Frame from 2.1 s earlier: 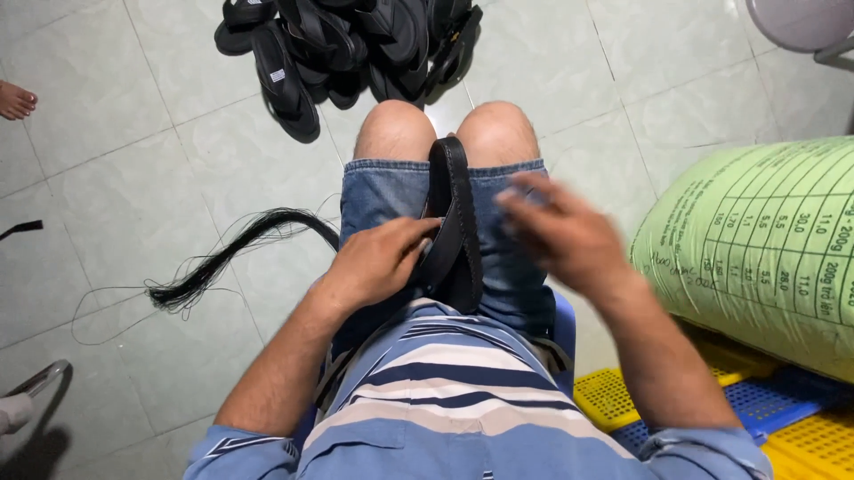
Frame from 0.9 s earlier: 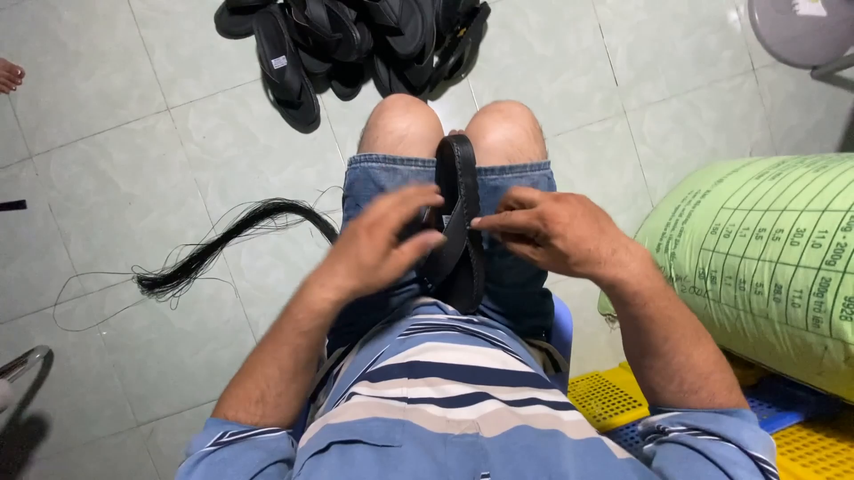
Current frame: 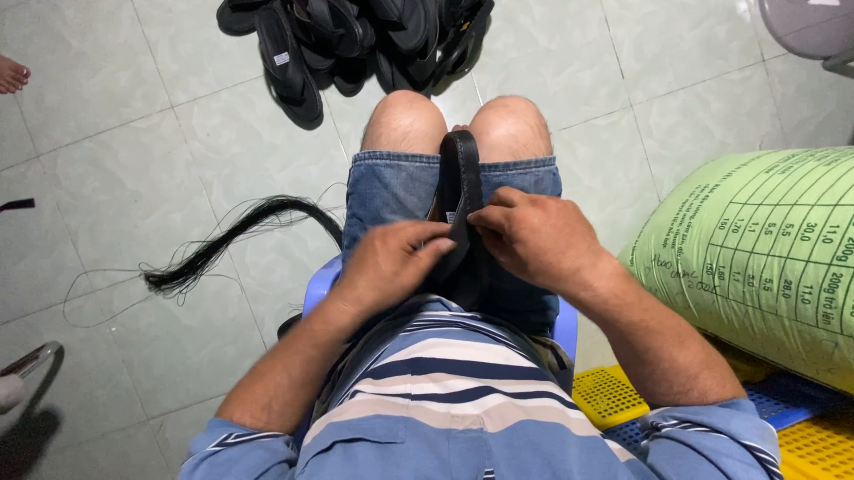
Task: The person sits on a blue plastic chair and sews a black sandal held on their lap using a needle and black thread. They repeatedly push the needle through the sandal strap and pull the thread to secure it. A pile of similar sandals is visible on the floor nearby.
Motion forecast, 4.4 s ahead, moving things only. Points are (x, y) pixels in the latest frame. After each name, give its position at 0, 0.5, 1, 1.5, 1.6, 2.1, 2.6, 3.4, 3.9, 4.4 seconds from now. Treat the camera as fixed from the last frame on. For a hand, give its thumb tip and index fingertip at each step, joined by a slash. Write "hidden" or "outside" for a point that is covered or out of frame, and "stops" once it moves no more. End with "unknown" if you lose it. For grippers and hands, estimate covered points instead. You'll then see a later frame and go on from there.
sewing awl with wooden handle: hidden (481, 228) (486, 228) (491, 228) (489, 226) (501, 218) (514, 209) (485, 223) stops
left hand: (445, 245)/(450, 232) (431, 223)/(440, 205) (457, 232)/(477, 201) (464, 237)/(466, 231) (467, 246)/(468, 238) (434, 236)/(450, 218) (384, 203)/(407, 191) (418, 225)/(428, 188) (452, 241)/(450, 228) (478, 257)/(478, 227)
right hand: (491, 237)/(473, 226) (486, 240)/(471, 221) (553, 234)/(521, 203) (486, 229)/(497, 240) (491, 233)/(503, 230) outside (487, 212)/(483, 200) (507, 239)/(483, 218) (506, 230)/(476, 216) (496, 229)/(483, 218)

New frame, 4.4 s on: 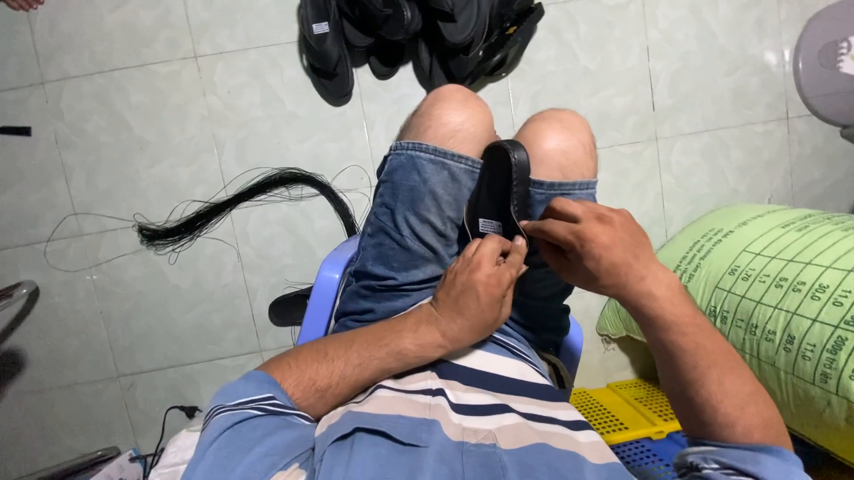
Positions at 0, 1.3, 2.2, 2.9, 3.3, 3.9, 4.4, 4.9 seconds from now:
black flip-flop sandal: (499, 213) (506, 232) (519, 242) (521, 240) (516, 236) (509, 237) stops
sewing awl with wooden handle: (528, 235) hidden hidden (541, 252) outside (561, 238) (587, 228) (533, 240)
left hand: (521, 270)/(526, 239) (460, 266)/(463, 259) (505, 239)/(540, 220) (513, 274)/(517, 266) (480, 268)/(502, 254) (475, 229)/(496, 224) (428, 209)/(426, 217) (502, 262)/(498, 242)
right hand: (542, 244)/(531, 231) (548, 256)/(532, 239) (608, 272)/(576, 238) (542, 266)/(544, 256) outside (540, 235)/(538, 228) (574, 251)/(567, 212) (552, 251)/(530, 240)

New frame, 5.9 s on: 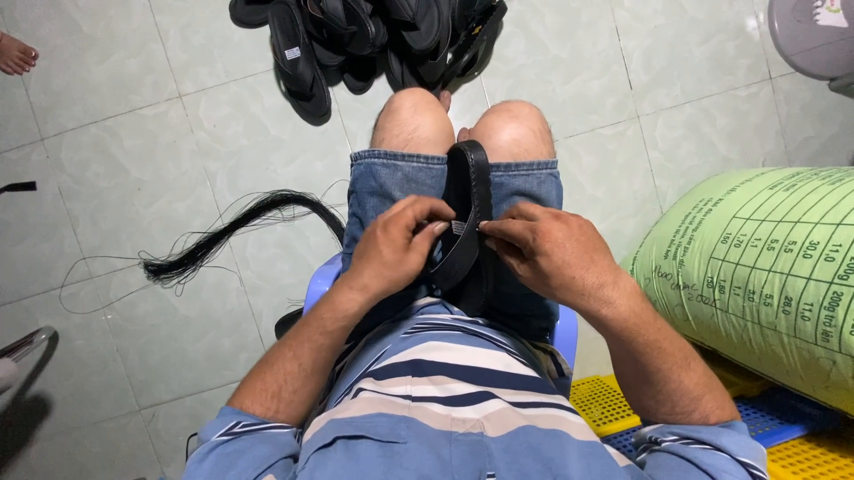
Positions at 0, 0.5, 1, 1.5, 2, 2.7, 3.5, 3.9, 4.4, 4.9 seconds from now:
sewing awl with wooden handle: (488, 235) (508, 239) (529, 243) (744, 182) (517, 222) hidden hidden (493, 223) hidden hidden
left hand: (446, 230)/(455, 214) (467, 241)/(490, 211) (475, 235)/(480, 226) (466, 253)/(470, 246) (413, 219)/(431, 238) (368, 209)/(364, 216) (471, 252)/(477, 236) (483, 256)/(486, 237) (414, 253)/(416, 246) (451, 232)/(456, 198)
right hand: (496, 241)/(483, 229) (564, 245)/(531, 215) (499, 233)/(497, 235) (764, 145)/(758, 135) (495, 224)/(496, 214) (522, 269)/(507, 236) (516, 243)/(487, 226) (505, 231)/(496, 226) (500, 234)/(487, 222) (504, 236)/(488, 224)

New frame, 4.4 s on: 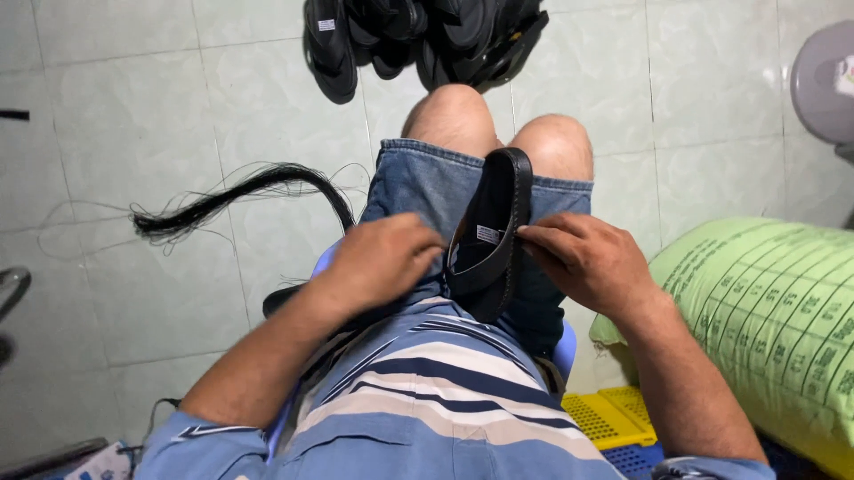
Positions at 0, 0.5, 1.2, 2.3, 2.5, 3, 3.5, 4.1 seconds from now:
black flip-flop sandal: (490, 235) (502, 234) (515, 242) (513, 243) (538, 253) (514, 255) (559, 178) (544, 165)
sewing awl with wooden handle: hidden hidden (596, 262) (553, 247) (566, 239) (618, 230) (682, 220) (633, 250)
left hand: (447, 255)/(448, 248) (485, 240)/(497, 207) (532, 247)/(536, 238) (483, 246)/(482, 236) (480, 244)/(488, 262) (497, 265)/(507, 226) (516, 225)/(544, 225) (499, 217)/(520, 221)
right hand: (533, 248)/(523, 235) (537, 251)/(523, 237) (561, 282)/(566, 206) (563, 250)/(556, 225) (545, 230)/(548, 221) (555, 233)/(554, 219) (640, 197)/(641, 185) (620, 217)/(608, 219)

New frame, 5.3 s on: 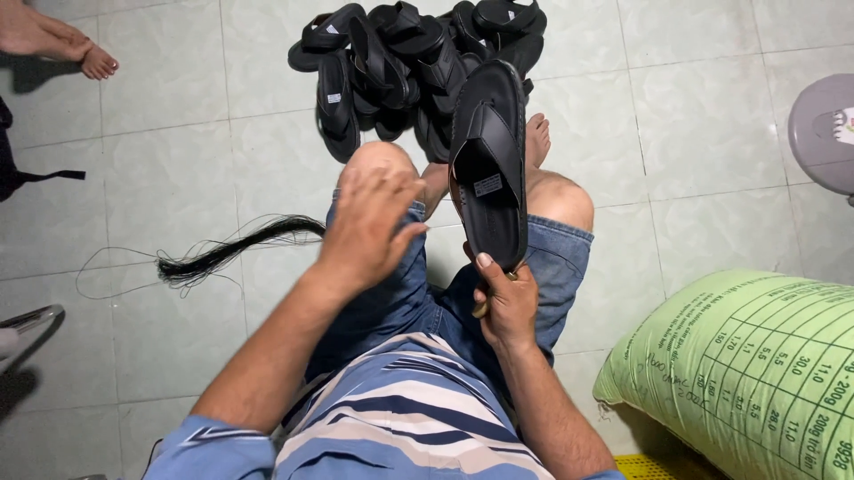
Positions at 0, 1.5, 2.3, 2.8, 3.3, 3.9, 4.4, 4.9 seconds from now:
black flip-flop sandal: (488, 165) (453, 256) stops
sewing awl with wooden handle: (491, 299) (499, 289) (495, 261) (500, 259) (480, 289) (482, 289) (478, 290) (621, 324)
left hand: (423, 222)/(418, 186) (451, 268)/(451, 228) stops
right hand: (475, 252)/(489, 260) (486, 283)/(476, 273) (457, 256)/(496, 216) (466, 250)/(498, 219) (468, 288)/(473, 259) (473, 284)/(475, 264) (467, 284)/(468, 266) (684, 301)/(689, 290)

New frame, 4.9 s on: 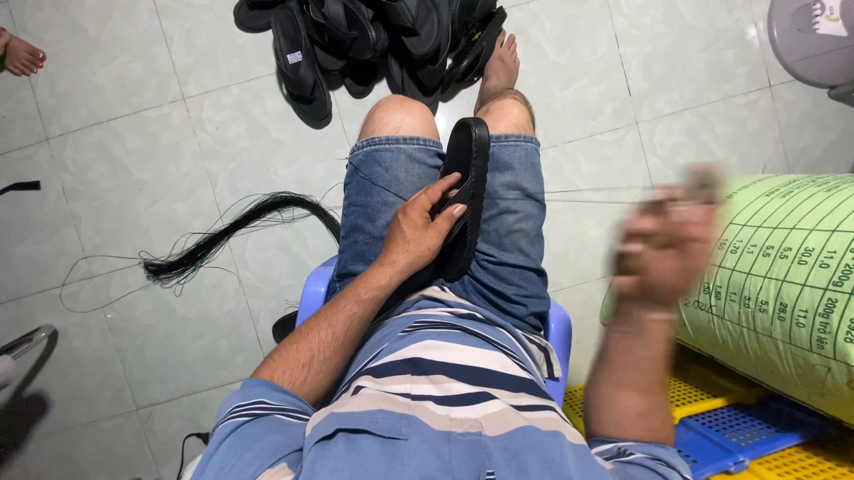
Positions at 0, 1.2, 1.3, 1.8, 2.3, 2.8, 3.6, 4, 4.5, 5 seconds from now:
black flip-flop sandal: (462, 200) (459, 198) (460, 196) (460, 193) (462, 183) (462, 185) (463, 182) (466, 182) (469, 192) (473, 193)
sewing awl with wooden handle: (647, 237) (491, 198) (486, 198) (485, 198) (499, 201) (501, 205) (500, 200) (507, 200) (500, 198) (499, 204)
left hand: (460, 208)/(458, 173) (456, 215)/(452, 201) (455, 213)/(450, 200) (454, 213)/(451, 198) (483, 223)/(483, 206) (478, 224)/(479, 212) (479, 222)/(481, 200) (487, 222)/(490, 204) (424, 220)/(428, 215) (450, 205)/(458, 201)
right hand: (711, 202)/(718, 188) (499, 212)/(487, 196) (494, 208)/(480, 194) (497, 205)/(481, 195) (500, 211)/(488, 199) (499, 207)/(487, 197) (491, 199)/(484, 194) (494, 201)/(488, 196) (507, 210)/(494, 194) (508, 212)/(491, 196)

